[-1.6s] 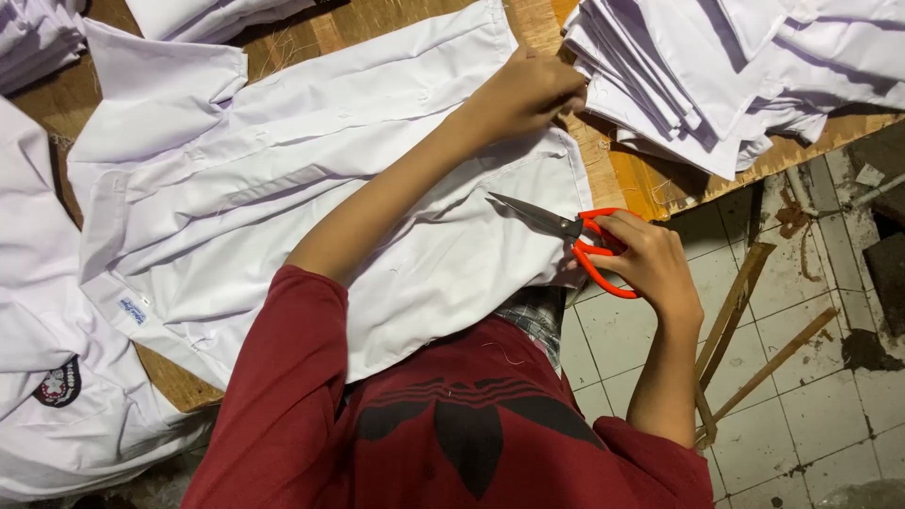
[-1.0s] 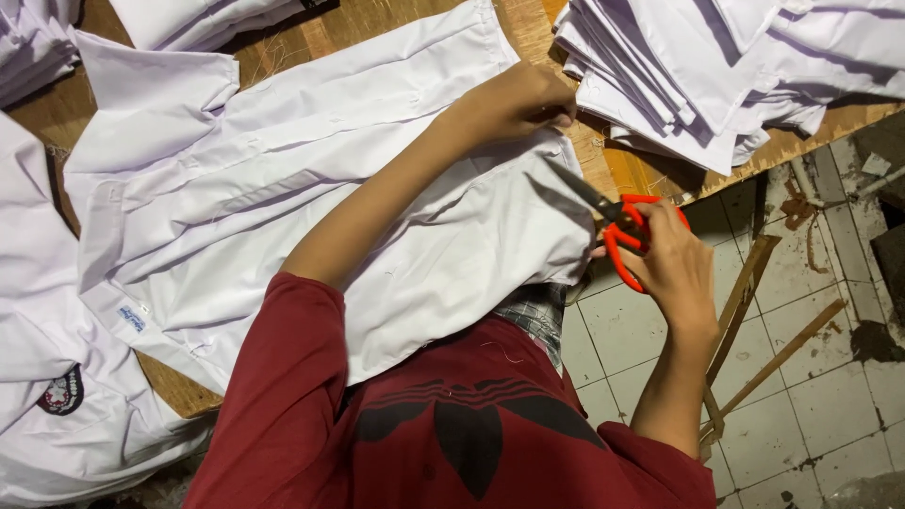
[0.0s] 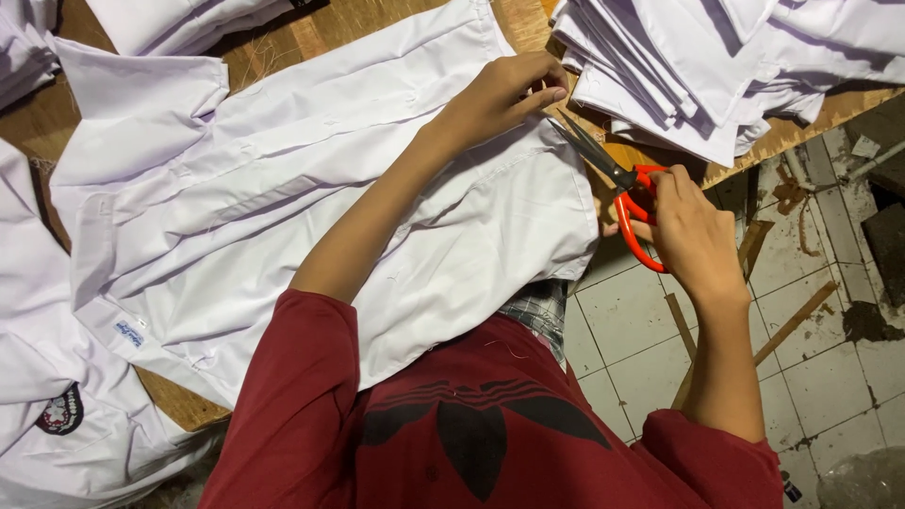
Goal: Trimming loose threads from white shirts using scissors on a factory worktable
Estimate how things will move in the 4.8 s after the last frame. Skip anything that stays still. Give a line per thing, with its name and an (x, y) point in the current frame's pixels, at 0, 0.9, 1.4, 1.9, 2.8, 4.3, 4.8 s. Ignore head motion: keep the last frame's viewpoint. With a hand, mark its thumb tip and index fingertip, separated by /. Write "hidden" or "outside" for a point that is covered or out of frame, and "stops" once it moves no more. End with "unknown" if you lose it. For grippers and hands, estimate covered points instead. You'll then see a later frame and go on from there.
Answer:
red-handled scissors: (625, 181) (629, 171) (587, 220) (568, 185) (463, 191) (482, 207) (490, 205)
white shirt with blue collar label: (321, 209) (321, 209) (321, 209) (321, 209) (321, 209) (329, 235) (337, 235)
left hand: (563, 92)/(562, 95) (562, 75)/(560, 79) (543, 67)/(565, 55) (333, 154)/(354, 154) (347, 270)/(330, 268) (342, 243)/(326, 245) (344, 218)/(326, 227)
right hand: (627, 228)/(658, 190) (633, 209)/(670, 192) (590, 248)/(610, 214) (587, 203)/(585, 187) (487, 218)/(481, 176) (500, 238)/(512, 197) (510, 234)/(530, 197)

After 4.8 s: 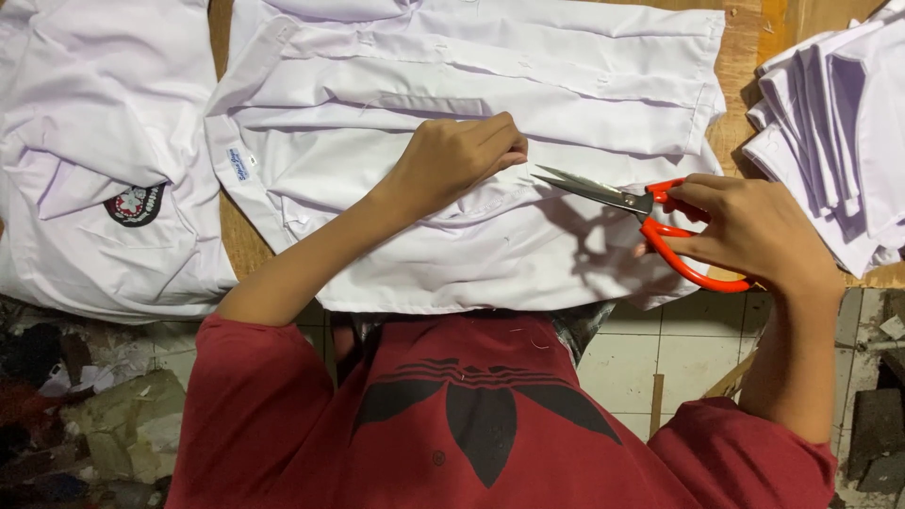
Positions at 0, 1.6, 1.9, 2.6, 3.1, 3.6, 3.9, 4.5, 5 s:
red-handled scissors: (641, 205) (539, 197) (543, 203) (539, 204) (555, 192) (566, 178) (566, 173) stops
white shirt with blue collar label: (474, 167) (468, 162) (468, 162) (468, 162) (468, 162) (469, 141) stops
left hand: (528, 150)/(506, 150) outside outside (479, 2)/outside (477, 42)/(485, 3) outside (474, 109)/(466, 103) (443, 162)/(438, 161) (461, 100)/(450, 107)
right hand: (650, 239)/(682, 216) (550, 229)/(563, 192) (552, 235)/(567, 201) (541, 230)/(566, 205) (551, 220)/(582, 199) (566, 204)/(592, 187) (559, 198)/(591, 181) (557, 194)/(584, 171) (563, 191)/(588, 170)

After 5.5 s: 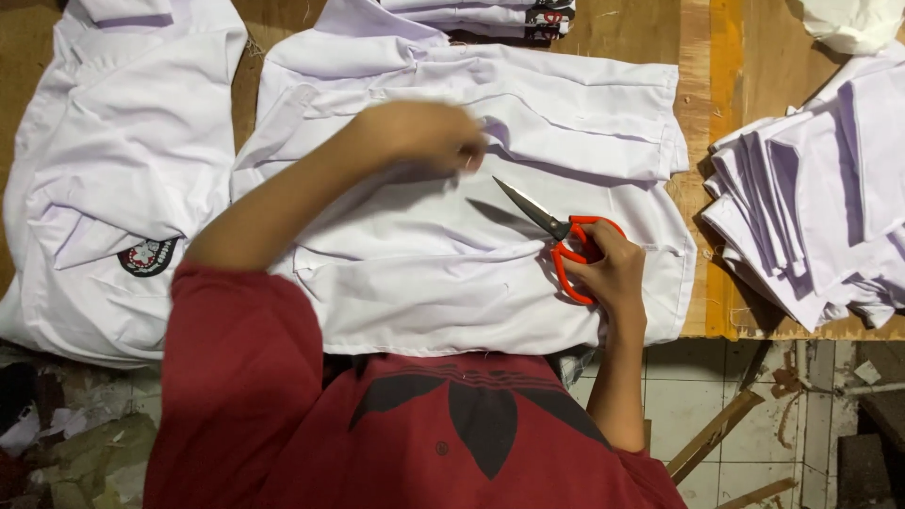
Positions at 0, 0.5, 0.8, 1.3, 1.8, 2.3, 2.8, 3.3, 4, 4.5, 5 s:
red-handled scissors: (559, 230) (556, 234) (556, 232) (554, 232) (563, 234) (600, 214) (599, 222) (544, 208) (536, 217) (557, 217) (544, 245)
left hand: (462, 168)/(466, 167) (441, 230)/(430, 224) (467, 175)/(454, 171) (557, 12)/(595, 13) (479, 182)/(478, 166) (454, 157)/(435, 155) (468, 275)/(464, 270) (460, 264)/(461, 230) (484, 236)/(471, 223) (469, 198)/(459, 195) (506, 52)/(503, 55)
right hand: (555, 251)/(575, 238) (549, 252)/(571, 238) (548, 252)/(573, 237) (553, 251)/(577, 242) (560, 255)/(576, 236) (593, 241)/(610, 212) (594, 245)/(605, 225) (552, 243)/(555, 210) (534, 249)/(542, 221) (552, 242)/(562, 220) (547, 263)/(552, 245)

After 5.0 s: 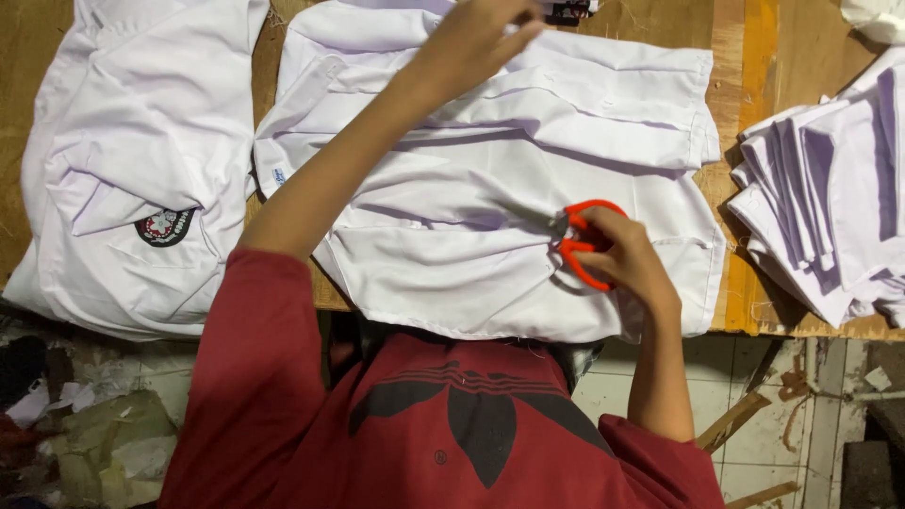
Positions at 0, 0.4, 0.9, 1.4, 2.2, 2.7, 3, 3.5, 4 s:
red-handled scissors: (566, 230) (569, 231) (643, 211) (569, 216) (580, 179) (579, 116) (569, 80) (567, 91) (536, 140)
white shirt with blue collar label: (488, 184) (488, 184) (486, 187) (473, 194) (476, 192) (460, 211) (471, 205) (462, 195) (459, 202)
left hand: (538, 27)/(535, 30) (559, 35)/outside (510, 263)/(522, 226) (419, 247)/(419, 245) (410, 132)/(398, 112) (387, 93)/(383, 113) (418, 73)/(414, 77) (402, 156)/(425, 149) (409, 124)/(405, 124)
right hand: (567, 249)/(574, 230) (573, 254)/(580, 231) (630, 232)/(648, 212) (570, 245)/(582, 219) (579, 208)/(587, 182) (561, 147)/(576, 123) (562, 111)/(582, 101) (557, 128)/(587, 100) (545, 173)/(563, 131)

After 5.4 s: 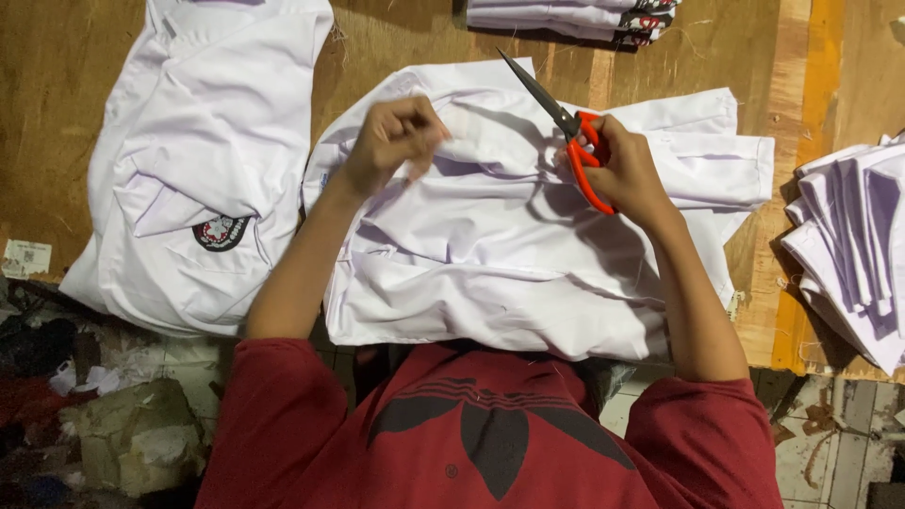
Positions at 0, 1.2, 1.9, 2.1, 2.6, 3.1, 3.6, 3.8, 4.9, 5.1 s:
red-handled scissors: (571, 127) (592, 137) (577, 121) (578, 125) (579, 124) (577, 141) (587, 174) (588, 163) (574, 134) (577, 133)
left hand: (449, 137)/(443, 136) (466, 115)/(461, 113) (462, 83)/(456, 91) (463, 85)/(458, 90) (467, 100)/(462, 105) (471, 126)/(467, 124) (454, 102)/(448, 110) (448, 101)/(454, 89) (460, 88)/(459, 96) (460, 87)/(460, 95)
right hand: (565, 167)/(581, 145) (608, 166)/(623, 139) (588, 149)/(608, 119) (595, 153)/(611, 121) (597, 148)/(613, 120) (595, 169)/(614, 137) (604, 198)/(616, 174) (594, 186)/(615, 158) (579, 162)/(601, 132) (583, 160)/(605, 131)

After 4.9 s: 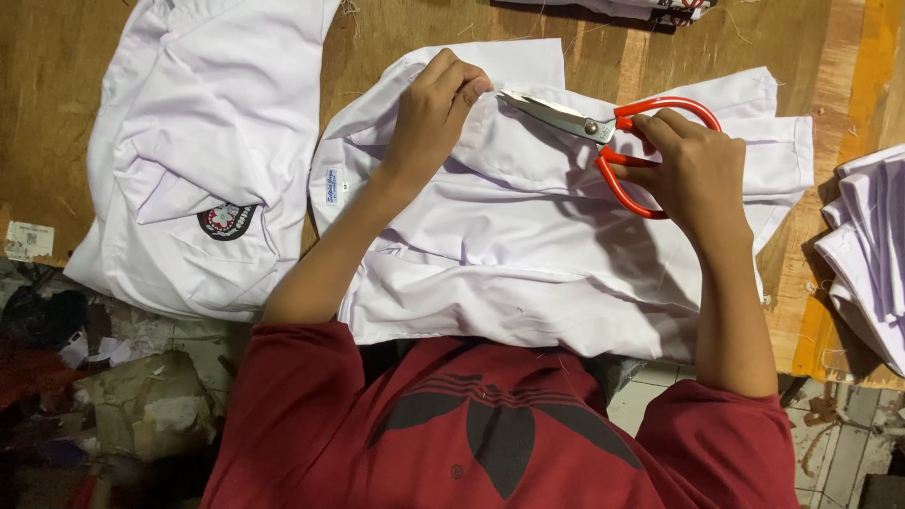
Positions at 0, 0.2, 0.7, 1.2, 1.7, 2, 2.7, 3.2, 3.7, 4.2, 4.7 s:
red-handled scissors: (602, 130) (606, 130) (601, 127) (576, 120) (567, 119) (562, 114) (564, 110) (559, 114) (552, 114) (642, 113) (737, 262)
left hand: (484, 80)/(482, 88) (485, 80)/(483, 87) (483, 74)/(479, 83) (468, 67)/(469, 78) (468, 65)/(469, 76) (469, 66)/(468, 78) (467, 65)/(467, 76) (471, 70)/(471, 79) (470, 71)/(470, 83) (458, 61)/(461, 77) (668, 257)/(679, 244)
right hand: (606, 160)/(633, 129) (611, 159)/(636, 129) (607, 156)/(640, 131) (591, 136)/(620, 123) (594, 134)/(606, 116) (596, 129)/(598, 112) (597, 120)/(599, 107) (575, 126)/(606, 112) (584, 125)/(599, 114) (650, 151)/(675, 131) (714, 285)/(761, 274)

